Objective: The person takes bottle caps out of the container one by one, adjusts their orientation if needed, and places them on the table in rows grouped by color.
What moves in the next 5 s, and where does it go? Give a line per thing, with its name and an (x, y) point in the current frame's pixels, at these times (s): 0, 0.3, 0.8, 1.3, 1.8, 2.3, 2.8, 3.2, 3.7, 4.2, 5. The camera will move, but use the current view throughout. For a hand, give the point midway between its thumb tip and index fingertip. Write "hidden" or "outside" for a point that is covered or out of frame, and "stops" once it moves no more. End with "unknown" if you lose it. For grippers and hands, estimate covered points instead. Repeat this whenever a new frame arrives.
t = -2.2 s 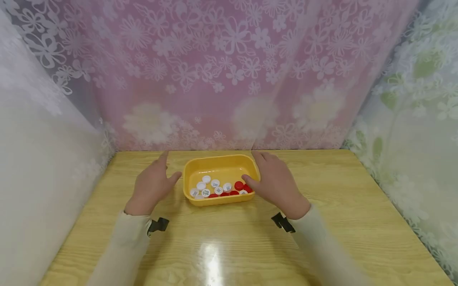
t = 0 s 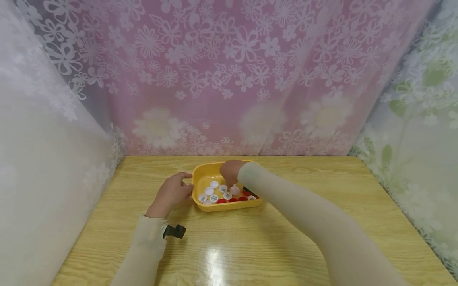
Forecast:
white bottle cap with gray code: (235, 191) (237, 185) (242, 171) (242, 188) (219, 219) (213, 228) (215, 229) (216, 230) stops
left hand: (198, 181) (198, 181) (203, 183) (206, 187) (206, 186) (207, 187) (207, 187) (209, 188) (203, 185) stops
right hand: (233, 185) (232, 170) (242, 174) (244, 191) (221, 220) (215, 231) (218, 231) (221, 230) (220, 231) (218, 232) (219, 235)

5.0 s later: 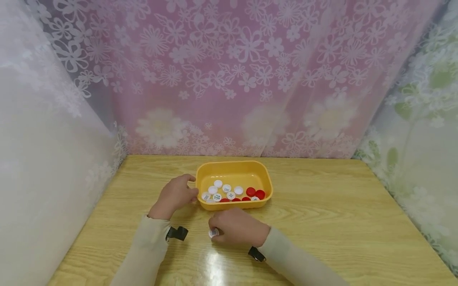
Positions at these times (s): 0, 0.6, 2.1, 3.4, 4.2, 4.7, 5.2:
white bottle cap with red logo: (238, 190) (238, 190) hidden (244, 184) (229, 218) (229, 231) (228, 232)
left hand: (201, 185) (202, 185) (202, 186) (202, 186) (204, 187) (207, 188) (213, 191)
right hand: (219, 235) (241, 173) (242, 194) (245, 187) (233, 220) (233, 233) (233, 232)

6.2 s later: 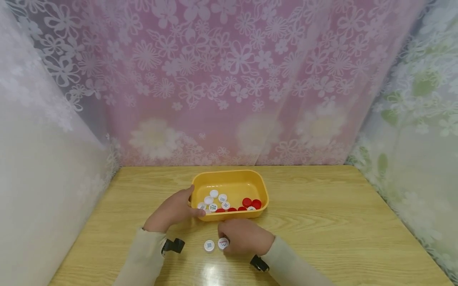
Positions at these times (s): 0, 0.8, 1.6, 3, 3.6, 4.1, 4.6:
white bottle cap with gray code: (223, 198) (223, 198) (223, 198) hidden hidden (223, 179) (238, 200)
right hand: (229, 246) (227, 247) (225, 239) (225, 200) (226, 198) (228, 183) (241, 202)

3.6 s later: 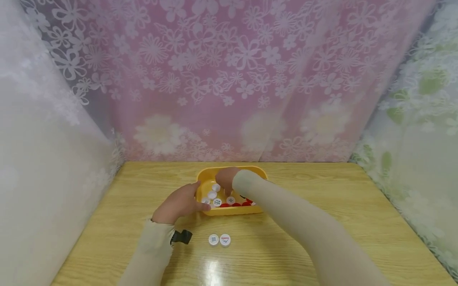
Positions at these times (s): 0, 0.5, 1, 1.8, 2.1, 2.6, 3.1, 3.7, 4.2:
white bottle cap with gray code: hidden (228, 174) (243, 196) (239, 242) stops
right hand: (230, 194) (232, 179) (246, 197) (243, 244) (242, 242) (241, 242) (244, 241) (245, 190) (230, 185)

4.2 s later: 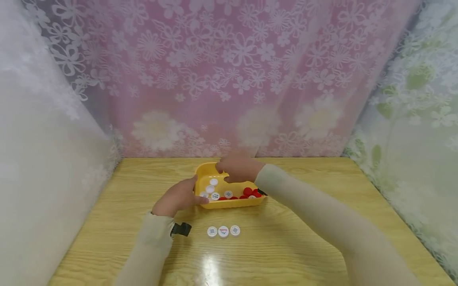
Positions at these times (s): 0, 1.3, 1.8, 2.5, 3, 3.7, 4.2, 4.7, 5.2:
white bottle cap with blue-green print: (213, 182) (211, 184) (213, 170) (240, 178) (250, 182) (249, 216) (246, 225) (243, 228) (245, 231)
right hand: (228, 178) (221, 185) (215, 173) (242, 180) (248, 183) (254, 219) (252, 227) (249, 230) (248, 228)

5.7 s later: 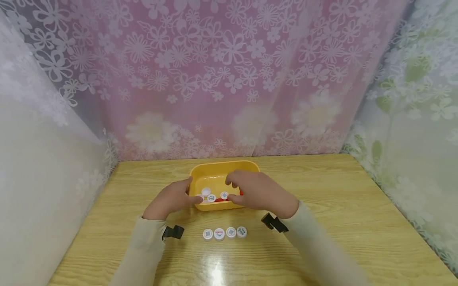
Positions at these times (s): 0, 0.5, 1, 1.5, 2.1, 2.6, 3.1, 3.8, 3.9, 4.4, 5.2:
white bottle cap with gray code: (224, 195) (224, 195) (224, 195) (224, 195) (224, 185) (225, 176) (243, 170) (249, 188) (248, 193) (251, 210) hidden
right hand: (233, 193) (223, 170) (223, 184) (226, 195) (227, 195) (229, 179) (246, 174) (253, 190) (253, 195) (256, 210) (253, 229)

